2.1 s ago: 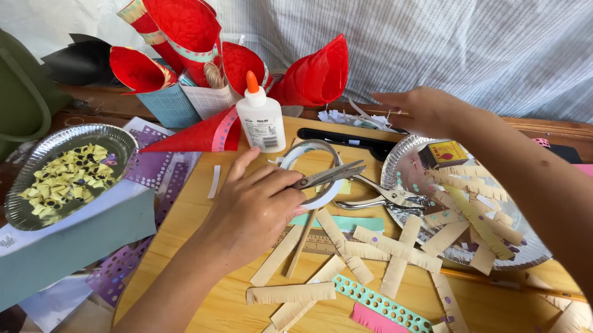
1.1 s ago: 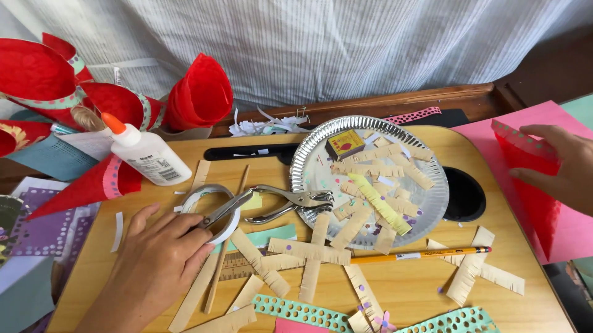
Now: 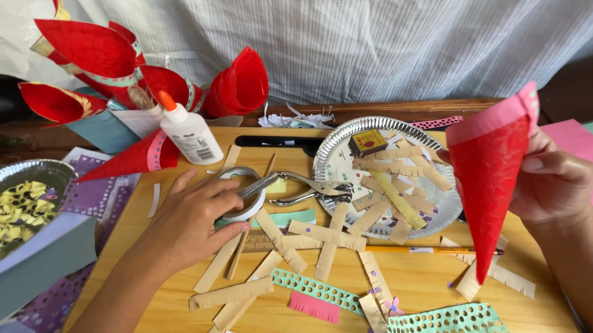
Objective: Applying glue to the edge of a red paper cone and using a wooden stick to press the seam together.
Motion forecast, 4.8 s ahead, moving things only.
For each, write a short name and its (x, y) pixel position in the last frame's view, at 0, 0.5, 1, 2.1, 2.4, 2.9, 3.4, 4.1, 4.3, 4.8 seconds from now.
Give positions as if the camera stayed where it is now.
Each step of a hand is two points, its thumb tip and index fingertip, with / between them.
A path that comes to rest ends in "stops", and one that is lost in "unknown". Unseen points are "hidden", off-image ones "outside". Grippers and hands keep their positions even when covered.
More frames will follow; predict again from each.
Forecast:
red paper cone with pink fringe trim: (487, 171) (433, 189) (437, 185) (414, 185) (417, 182) (426, 180) (424, 191) (407, 196) (406, 195) (402, 192)
white glue bottle with orange tip: (191, 134) (191, 134) (191, 134) (195, 132) (197, 134) (209, 148) (278, 59) (297, 72) (287, 81) (266, 37)
black-handled scissors: (246, 193) (219, 210) stops
left hand: (246, 228)/(239, 210) (323, 188)/(321, 140) (436, 171)/(438, 165) (193, 135)/(195, 121) (185, 141)/(197, 129) (190, 146)/(198, 140) (301, 98)/(290, 66) (338, 120)/(333, 100) (308, 101)/(312, 91) (301, 70)/(289, 49)
right hand: (526, 165)/(504, 115) (460, 186)/(443, 157) (476, 177)/(433, 126) (435, 206)/(403, 191) (442, 196)/(400, 191) (458, 187)/(408, 188) (447, 199)/(398, 185) (402, 238)/(410, 152) (411, 224)/(411, 154) (406, 229)/(417, 153)

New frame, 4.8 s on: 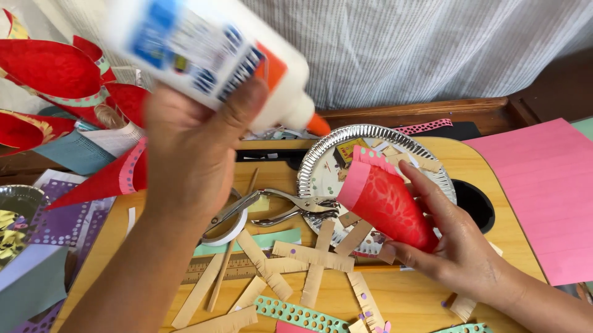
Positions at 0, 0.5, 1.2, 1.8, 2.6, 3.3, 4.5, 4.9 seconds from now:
red paper cone with pink fringe trim: (389, 203) (395, 199) (398, 196) (389, 211) (383, 228) (384, 227) (384, 224) (385, 221)
white glue bottle with orange tip: (211, 57) (178, 65) (248, 74) (277, 77) (286, 84) (288, 85) (266, 78) (293, 86)
left hand: (259, 91)/(247, 66) (271, 112)/(248, 77) (289, 126)/(285, 104) (327, 138)/(329, 110) (328, 131)/(330, 109) (327, 130)/(329, 108) (309, 114)/(307, 90) (334, 133)/(333, 112)
right hand: (394, 246)/(402, 164) (400, 239)/(408, 160) (394, 244)/(396, 170) (393, 258)/(382, 195) (396, 268)/(381, 202) (394, 267)/(381, 198) (397, 262)/(380, 202) (397, 256)/(380, 200)

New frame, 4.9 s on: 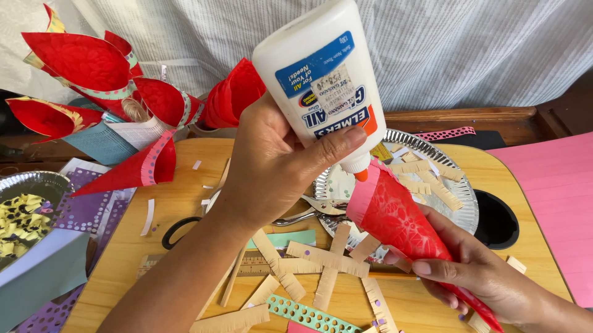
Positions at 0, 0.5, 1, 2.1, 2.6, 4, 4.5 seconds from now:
white glue bottle with orange tip: (322, 85) (325, 86) (314, 83) (331, 92) (323, 86) (340, 97) (328, 89)
left hand: (363, 134)/(361, 113) (364, 137)/(361, 113) (353, 129)/(350, 108) (369, 139)/(362, 114) (363, 135)/(356, 116) (377, 152)/(374, 126) (370, 144)/(365, 120)
right hand: (414, 264)/(397, 205) (414, 266)/(394, 209) (416, 261)/(392, 210) (423, 252)/(396, 238) (423, 254)/(393, 236) (426, 253)/(388, 221) (426, 254)/(392, 231)

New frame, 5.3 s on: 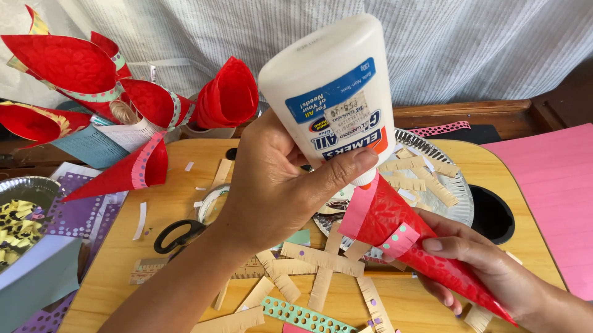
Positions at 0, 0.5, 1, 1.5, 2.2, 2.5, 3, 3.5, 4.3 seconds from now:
white glue bottle with orange tip: (334, 97) (331, 97) (310, 89) (314, 90) (331, 98) (330, 99) (292, 85) (336, 102) (337, 105)
left hand: (374, 158)/(374, 132) (371, 155)/(371, 128) (356, 145)/(351, 118) (358, 145)/(356, 121) (371, 152)/(367, 133) (370, 149)/(367, 135) (347, 135)/(343, 110) (375, 160)/(371, 132) (374, 159)/(370, 135)
right hand: (426, 245)/(384, 222) (424, 244)/(387, 229) (426, 244)/(390, 230) (437, 233)/(390, 225) (420, 253)/(386, 228) (420, 254)/(385, 232) (420, 251)/(386, 231) stops

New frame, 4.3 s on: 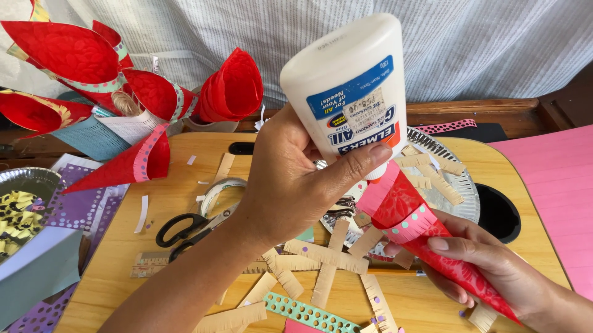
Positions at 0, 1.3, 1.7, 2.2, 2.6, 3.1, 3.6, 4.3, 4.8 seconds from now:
red paper cone with pink fringe trim: (418, 229) (419, 223) (419, 224) (419, 223) (422, 220) (423, 221) (422, 222) (425, 215) (431, 216)
white glue bottle with orange tip: (349, 97) (331, 86) (336, 90) hidden (327, 79) (344, 95) (345, 97) (258, 128) (159, 131)
left hand: (386, 153)/(382, 128) (378, 143)/(380, 120) (382, 143)/(380, 124) (359, 129)/(357, 102) (375, 145)/(374, 120) (384, 153)/(383, 127) (383, 156)/(384, 128) (234, 147)/(237, 129) (169, 149)/(190, 144)
right hand: (429, 245)/(390, 222) (435, 237)/(401, 228) (434, 237)/(402, 229) (435, 237)/(400, 228) (437, 226)/(405, 227) (438, 226)/(406, 228) (438, 227)/(409, 230) (441, 227)/(404, 226) (450, 227)/(414, 229)

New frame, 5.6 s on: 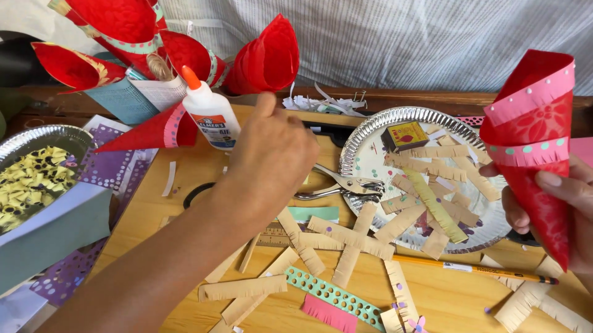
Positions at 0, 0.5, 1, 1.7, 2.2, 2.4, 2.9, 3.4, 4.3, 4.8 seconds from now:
red paper cone with pink fringe trim: (534, 148) (521, 147) (511, 147) (547, 130) (501, 144) (494, 148) (489, 147) (488, 150) (487, 150) (462, 166)
black-handled scissors: (197, 195) (197, 195) (219, 214) (179, 212) (209, 202) stops
thin wooden stick: (252, 248) (252, 248) (252, 248) (252, 248) (256, 209) (261, 208) (302, 187) (334, 183) (287, 204) (330, 13)
metal hole punch: (343, 185) (343, 185) (343, 185) (343, 185) (343, 185) (343, 185) (343, 185) (347, 185) (323, 227) (323, 227)
white tape roll: hidden hidden (263, 189) (205, 177) stops
left hand: (284, 147)/(286, 159) (297, 187)/(289, 167) (257, 207)/(286, 155) (280, 167)/(279, 161) (266, 172)/(291, 149) (274, 170)/(270, 186) (284, 149)/(290, 135) (350, 197)/(351, 174) (344, 186)/(361, 172) (406, 95)/(408, 88)
right hand: (538, 173)/(509, 156) (525, 169)/(495, 150) (516, 171)/(485, 157) (549, 158)/(519, 143) (500, 178)/(501, 140) (493, 184)/(498, 128) (494, 181)/(487, 146) (491, 183)/(484, 145) (492, 180)/(482, 157) (460, 204)/(477, 149)

